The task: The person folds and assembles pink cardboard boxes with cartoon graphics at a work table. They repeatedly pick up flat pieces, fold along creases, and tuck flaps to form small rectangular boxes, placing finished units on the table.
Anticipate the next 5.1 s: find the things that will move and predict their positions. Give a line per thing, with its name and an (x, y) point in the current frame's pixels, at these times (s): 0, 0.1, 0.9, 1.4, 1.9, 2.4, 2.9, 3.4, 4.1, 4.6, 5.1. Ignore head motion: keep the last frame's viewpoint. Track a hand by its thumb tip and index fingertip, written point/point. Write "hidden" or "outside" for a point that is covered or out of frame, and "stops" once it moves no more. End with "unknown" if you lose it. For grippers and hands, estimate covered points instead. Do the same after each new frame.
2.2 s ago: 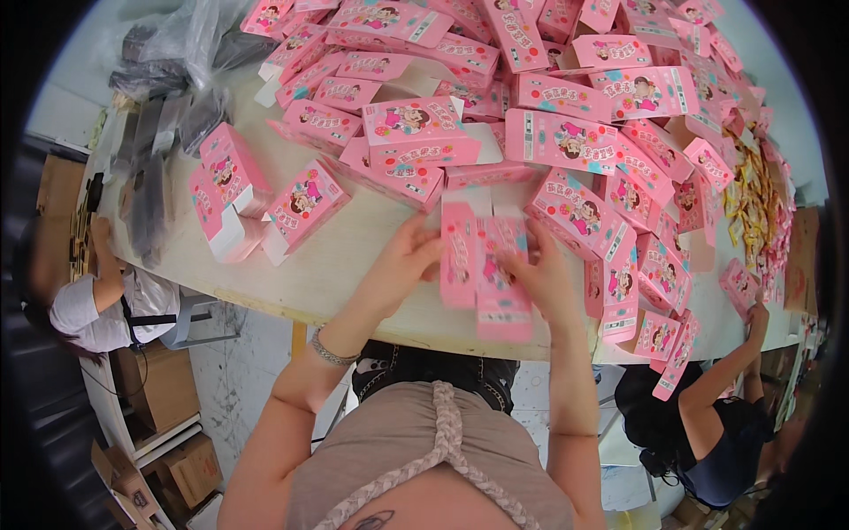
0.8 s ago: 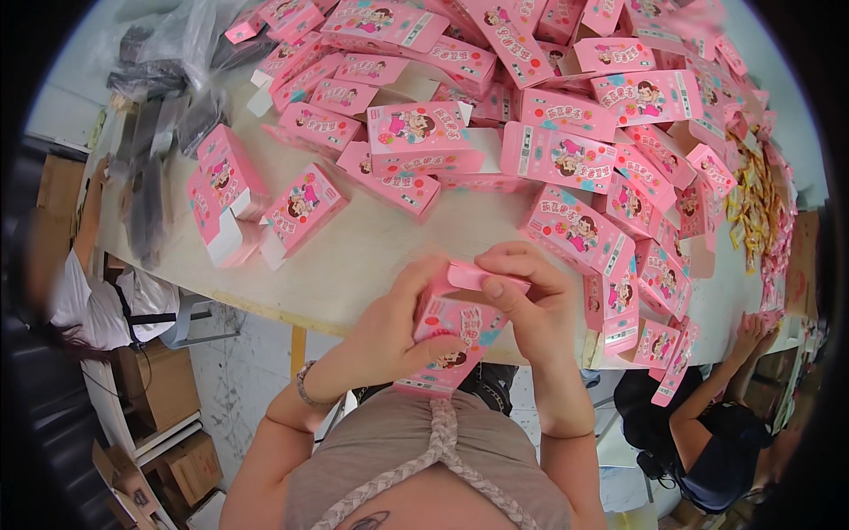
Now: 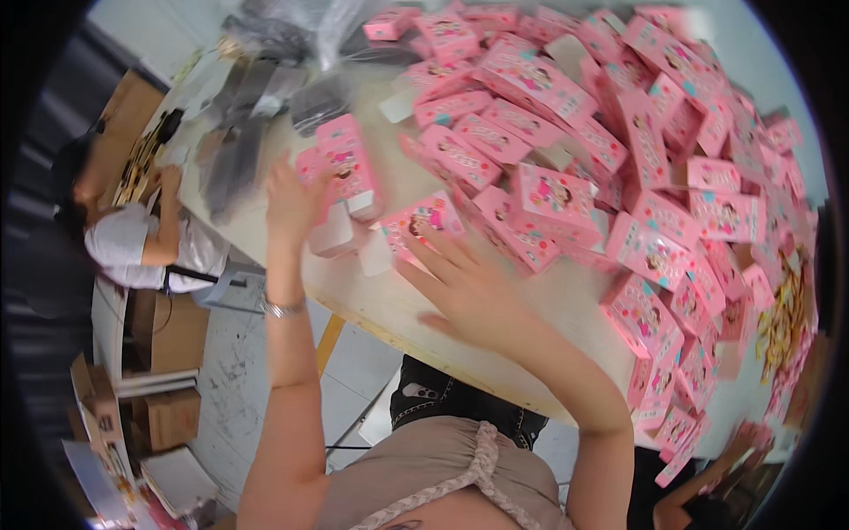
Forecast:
stack of flat pink box blanks: (340, 179) (329, 182) (357, 211) (384, 230) (387, 273) (482, 360) (480, 282) (493, 352) (520, 315) (522, 398) (510, 382)
pink cartoon box with open white flap: (421, 225) (399, 238) (526, 219) (469, 228) stops
pink cartoon box: (556, 201) (556, 201) (583, 186) (581, 212) stops
left hand: (323, 180)/(290, 158) (327, 177)/(303, 161) (336, 193)/(337, 197) (365, 243)/(369, 225) (356, 298)/(373, 259) (446, 393)/(444, 422) (490, 407)/(472, 314) (450, 316)/(473, 301) (512, 352)/(451, 271) (514, 400)/(525, 327) (490, 369)/(488, 297)
right hand: (431, 309)/(404, 260) (420, 254)/(389, 215) (455, 248)/(451, 219) (414, 242)/(415, 206) (496, 337)/(507, 233) (529, 375)/(496, 309) (466, 357)/(545, 288) (490, 377)/(531, 298) (533, 363)/(539, 370) (680, 350)/(671, 363) (531, 470)/(529, 464)

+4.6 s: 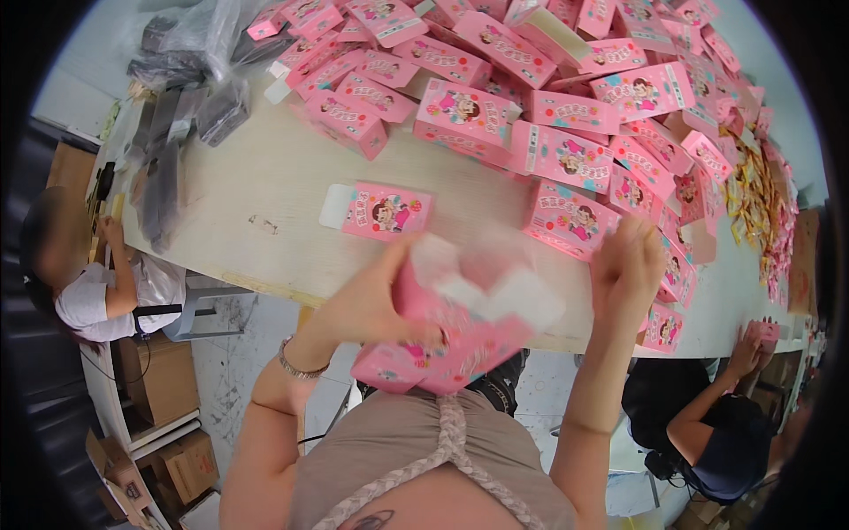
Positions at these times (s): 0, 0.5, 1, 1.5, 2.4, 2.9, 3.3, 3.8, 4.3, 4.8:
stack of flat pink box blanks: (448, 322) (438, 316) (439, 288) (436, 240) (438, 265) (410, 293) (340, 298) (363, 319) (324, 352) (440, 308)
left hand: (442, 327)/(439, 249) (412, 301)/(404, 234) (427, 261)/(418, 209) (438, 232)/(417, 196) (422, 267)/(397, 230) (387, 305)/(382, 257) (376, 248)/(405, 226) (414, 257)/(476, 242) (328, 273)/(366, 245) (408, 340)/(422, 369)
right hand: (626, 231)/(620, 247) (522, 412)/(519, 407) (524, 419)/(523, 417) (456, 232)/(480, 194) (472, 243)/(477, 221) (432, 329)/(489, 254) (387, 405)/(420, 280) (473, 329)/(466, 298) (484, 332)/(411, 317) (525, 242)/(454, 215)

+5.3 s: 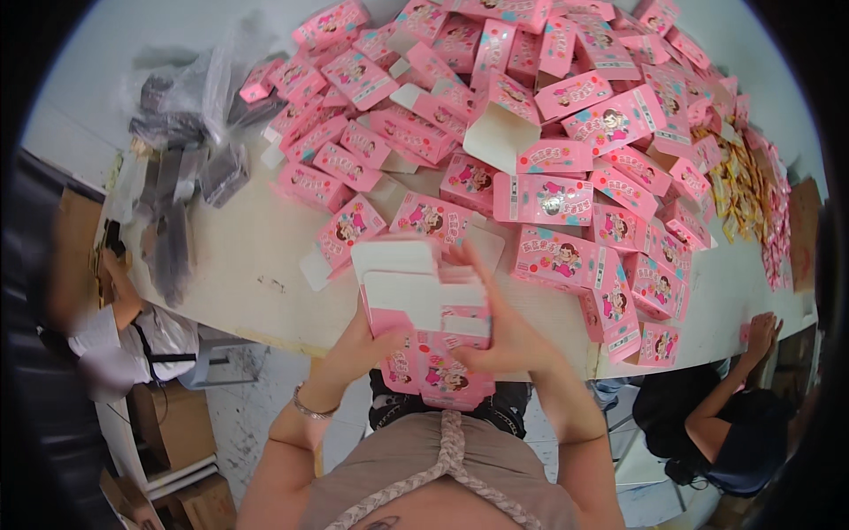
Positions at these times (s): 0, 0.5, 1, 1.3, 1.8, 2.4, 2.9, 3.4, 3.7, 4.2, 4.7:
pink cartoon box: hidden hidden (394, 275) (425, 237) (472, 284) (504, 288) (500, 242) hidden hidden hidden hidden
pink cartoon box: hidden hidden hidden hidden hidden hidden hidden (432, 281) (410, 273) (456, 308) (453, 302)
left hand: (397, 323)/(394, 275) (411, 280)/(395, 253) (360, 256)/(381, 234) (378, 212)/(388, 161) (478, 310)/(458, 239) (508, 314)/(493, 216) (437, 251)/(414, 188) (388, 286)/(355, 246) (386, 250)/(369, 195) (479, 310)/(456, 241) (474, 318)/(440, 230)
right hand: (459, 347)/(468, 244) (454, 320)/(467, 292) (429, 339)/(411, 298) (407, 306)/(486, 180) (484, 269)/(506, 229) (528, 266)/(525, 230) (547, 245)/(544, 217) (466, 313)/(474, 267) (444, 337)/(439, 257) (476, 257)/(507, 194) (476, 275)/(470, 230)

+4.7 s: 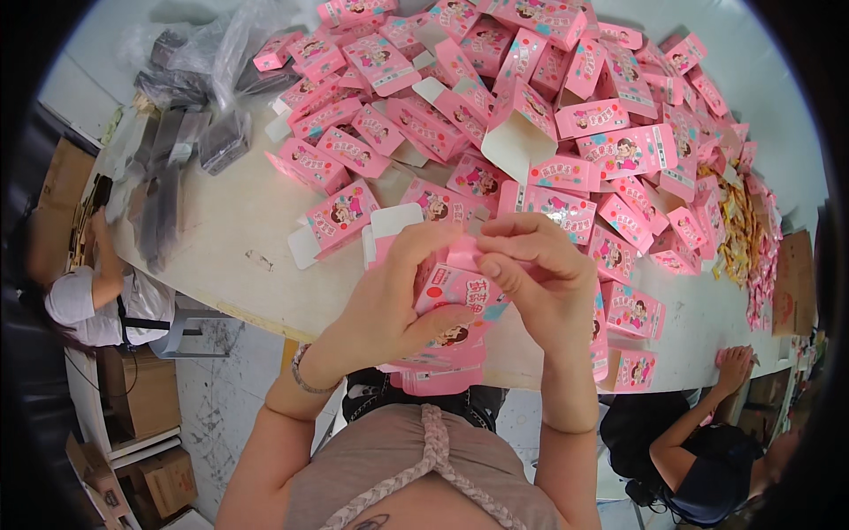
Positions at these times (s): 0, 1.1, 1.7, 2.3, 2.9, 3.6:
pink cartoon box: hidden (445, 261) (444, 286) (642, 25) hidden hidden
pink cartoon box: hidden hidden hidden hidden (421, 270) (440, 302)
left hand: (472, 321)/(450, 229) (410, 272)/(407, 212) (453, 312)/(422, 227) (323, 221)/(302, 176) (400, 239)/(393, 187) (468, 314)/(433, 236)
right hand: (482, 278)/(482, 234) (435, 286)/(482, 193) (476, 242)/(470, 220) (530, 230)/(557, 192) (434, 339)/(446, 229) (477, 240)/(466, 214)

